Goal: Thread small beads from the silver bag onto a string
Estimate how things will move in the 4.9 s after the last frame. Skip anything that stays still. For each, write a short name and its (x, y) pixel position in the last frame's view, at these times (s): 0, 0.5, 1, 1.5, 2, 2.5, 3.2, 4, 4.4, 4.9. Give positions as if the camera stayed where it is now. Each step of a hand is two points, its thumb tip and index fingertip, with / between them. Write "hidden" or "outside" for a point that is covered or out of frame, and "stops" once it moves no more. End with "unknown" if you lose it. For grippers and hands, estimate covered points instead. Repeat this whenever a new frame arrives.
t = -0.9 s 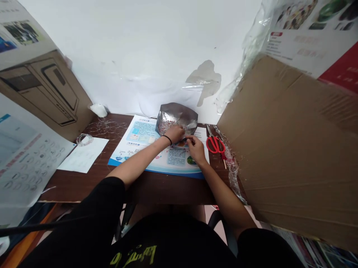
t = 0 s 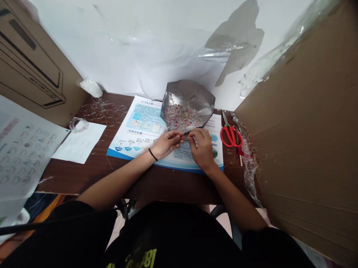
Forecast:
left hand: (182, 137)/(183, 135) (184, 137)/(183, 136) (184, 139)/(184, 136) (184, 138)/(183, 137) (184, 138)/(183, 138) (185, 140)/(183, 139) (185, 138)/(183, 141) (186, 140)/(183, 144) stops
right hand: (190, 137)/(188, 138) (190, 137)/(188, 139) (190, 138)/(188, 141) (189, 139)/(188, 141) (189, 138)/(188, 141) (187, 139)/(187, 140) (186, 140)/(184, 139) stops

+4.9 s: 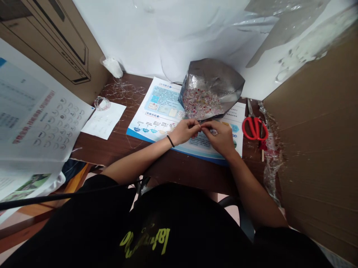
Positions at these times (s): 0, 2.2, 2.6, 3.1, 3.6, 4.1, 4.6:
thin clear beading string: (201, 127) (206, 123) (215, 121) (218, 119) (213, 122) (220, 116) (222, 115)
right hand: (203, 128)/(201, 127) (210, 129)/(209, 130) (215, 121)/(220, 117) (215, 121)/(217, 116) (215, 122)/(212, 123) (223, 117)/(219, 118) (224, 116)/(221, 117)

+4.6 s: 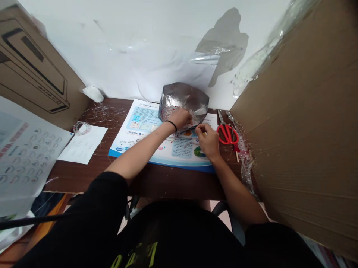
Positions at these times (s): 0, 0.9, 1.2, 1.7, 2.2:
thin clear beading string: (196, 128) (187, 135) stops
right hand: (198, 128)/(196, 129) (188, 135)/(188, 137) stops

